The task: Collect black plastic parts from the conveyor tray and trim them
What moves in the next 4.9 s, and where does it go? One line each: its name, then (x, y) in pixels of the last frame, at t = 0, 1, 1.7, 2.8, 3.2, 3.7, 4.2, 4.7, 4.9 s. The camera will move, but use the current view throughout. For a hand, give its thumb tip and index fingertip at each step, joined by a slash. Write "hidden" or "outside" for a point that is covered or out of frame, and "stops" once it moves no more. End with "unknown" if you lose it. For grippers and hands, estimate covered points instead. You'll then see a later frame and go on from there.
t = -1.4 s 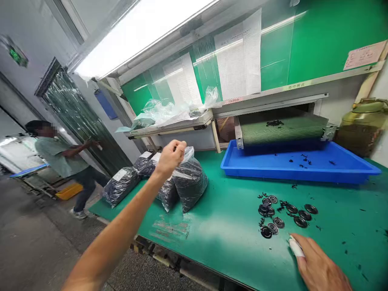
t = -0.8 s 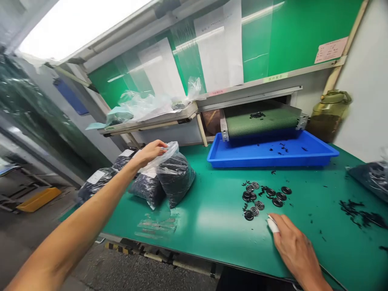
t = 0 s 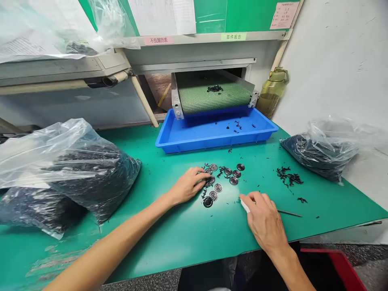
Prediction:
bunch of round black plastic discs: (218, 182) (218, 182) (218, 182) (216, 211) (212, 200) (221, 206) (216, 205) (211, 202) (212, 204)
left hand: (204, 181)/(211, 176) (188, 171)/(190, 170) (216, 197)/(216, 206) (215, 198)/(218, 203) (216, 199)/(215, 207) (213, 198)/(213, 208) (214, 197)/(213, 204) (209, 189)/(214, 193) (210, 189)/(216, 194)
right hand: (256, 208)/(240, 197) (251, 173)/(242, 170) (223, 204)/(214, 200) (221, 200)/(217, 206) (246, 186)/(240, 185) (214, 210)/(216, 207) (225, 191)/(221, 191) (232, 187)/(226, 181) (224, 195)/(217, 197)

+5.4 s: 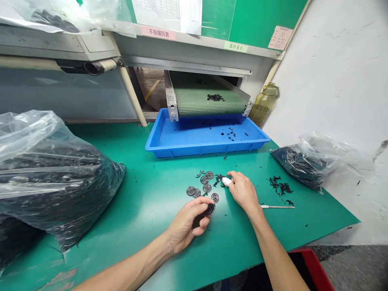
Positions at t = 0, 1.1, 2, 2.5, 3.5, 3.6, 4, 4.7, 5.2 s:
bunch of round black plastic discs: (203, 214) (196, 213) (197, 212) (204, 214) (193, 209) (193, 209) (193, 208) (184, 200) (191, 209)
left hand: (210, 205)/(212, 204) (202, 196)/(203, 200) (207, 199)/(206, 203) (213, 208)/(211, 214) (196, 189)/(197, 197) (200, 194)/(198, 199) (206, 202)/(201, 201) (189, 188)/(192, 185) (198, 188)/(200, 195)
right hand: (233, 183)/(227, 179) (217, 172)/(211, 172) (208, 192)/(208, 199) (214, 199)/(210, 203) (208, 197)/(197, 199) (207, 201)/(201, 205) (203, 209)/(205, 206) (218, 186)/(213, 186) (208, 192)/(203, 188)

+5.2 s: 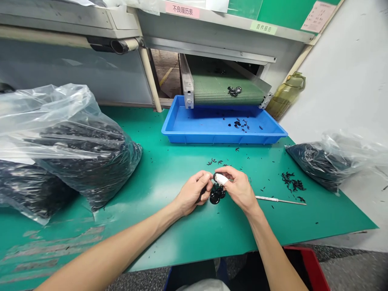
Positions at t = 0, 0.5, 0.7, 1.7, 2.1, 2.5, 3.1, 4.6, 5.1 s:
bunch of round black plastic discs: (202, 191) (201, 182) (196, 181) (209, 185) (198, 183) (207, 189) (209, 186) (211, 194) (186, 175)
left hand: (211, 172)/(211, 180) (209, 174)/(207, 177) (203, 171)/(205, 170) (214, 178)/(212, 180) (204, 169)/(205, 172) (216, 177)/(216, 182) (222, 183)/(217, 190) (222, 187)/(223, 191) (192, 167)/(194, 165)
right hand: (220, 177)/(215, 173) (229, 178)/(221, 174) (234, 186)/(226, 181) (228, 183)/(220, 176) (229, 197)/(219, 195) (231, 193)/(223, 196) (224, 191)/(220, 193) (230, 189)/(228, 191) (213, 173)/(207, 172)

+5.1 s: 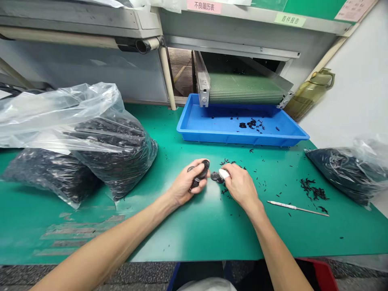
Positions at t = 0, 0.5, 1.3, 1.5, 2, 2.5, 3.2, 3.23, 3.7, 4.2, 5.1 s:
bunch of round black plastic discs: (200, 174) (193, 175) (210, 184) (207, 181) (207, 184) (211, 182) (211, 183) (210, 182) (87, 92) (29, 50) hidden
left hand: (207, 166)/(208, 164) (200, 158)/(203, 165) (219, 172)/(218, 183) (215, 169)/(213, 178) (217, 170)/(218, 177) (221, 174)/(214, 180) (218, 176)/(214, 178) (217, 176)/(214, 177) (98, 79)/(111, 101) (49, 40)/(61, 69) outside
right hand: (227, 173)/(220, 172) (226, 170)/(222, 166) (221, 173)/(219, 174) (224, 174)/(218, 173) (235, 180)/(221, 172) (227, 185)/(215, 179) (237, 174)/(230, 172) (240, 173)/(233, 171) (223, 190)/(215, 190) (240, 180)/(233, 179) (245, 176)/(242, 170)

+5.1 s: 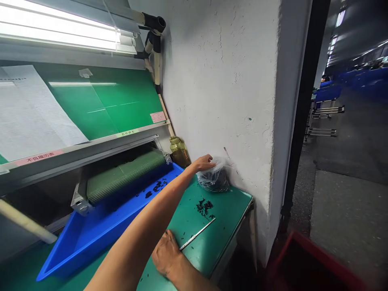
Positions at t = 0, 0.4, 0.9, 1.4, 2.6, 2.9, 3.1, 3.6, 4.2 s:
slim metal trimming knife: (198, 233) (198, 233) (198, 233) (202, 232) (203, 206) (181, 200) (184, 200) (190, 204) (190, 204)
handful of small black plastic parts: (155, 188) (155, 188) (155, 188) (155, 188) (155, 188) (155, 188) (155, 188) (155, 188) (154, 197)
small black plastic trimming scraps: (137, 267) (137, 267) (137, 267) (199, 215) (200, 220) (202, 218) stops
left hand: (215, 162)/(213, 161) (163, 196)/(172, 194) (143, 241)/(141, 237) (196, 207)/(194, 203) (183, 213)/(191, 208) (177, 213)/(186, 204) (169, 222)/(172, 218) (145, 232)/(153, 228) (148, 229)/(158, 228)
right hand: (154, 254)/(152, 249) (164, 237)/(159, 240) (188, 236)/(181, 235) (211, 233)/(200, 230) (208, 215)/(202, 208) (186, 206)/(181, 201) (192, 202)/(186, 201) (180, 193)/(178, 194) (153, 193)/(156, 189)

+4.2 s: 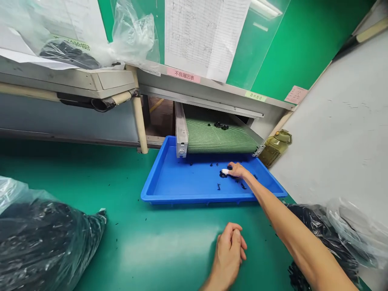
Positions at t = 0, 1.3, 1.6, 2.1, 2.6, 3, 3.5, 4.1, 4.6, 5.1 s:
handful of small black plastic parts: (224, 174) (223, 229) (223, 230) (223, 231) (222, 228) (220, 234) (215, 236) (215, 234) stops
left hand: (239, 228)/(244, 233) (222, 215)/(228, 215) (224, 215)/(230, 216) (223, 215)/(230, 216) (223, 214)/(229, 215) (221, 218)/(227, 218) (215, 223)/(221, 219) (214, 219)/(218, 218) stops
right hand: (226, 171)/(228, 167) (236, 176)/(231, 176) (220, 164)/(221, 161) (217, 182)/(211, 183) (224, 190)/(219, 193) (233, 190)/(227, 192) (233, 242)/(222, 252) (198, 173)/(193, 175) (226, 157)/(223, 154) (212, 127)/(212, 128)

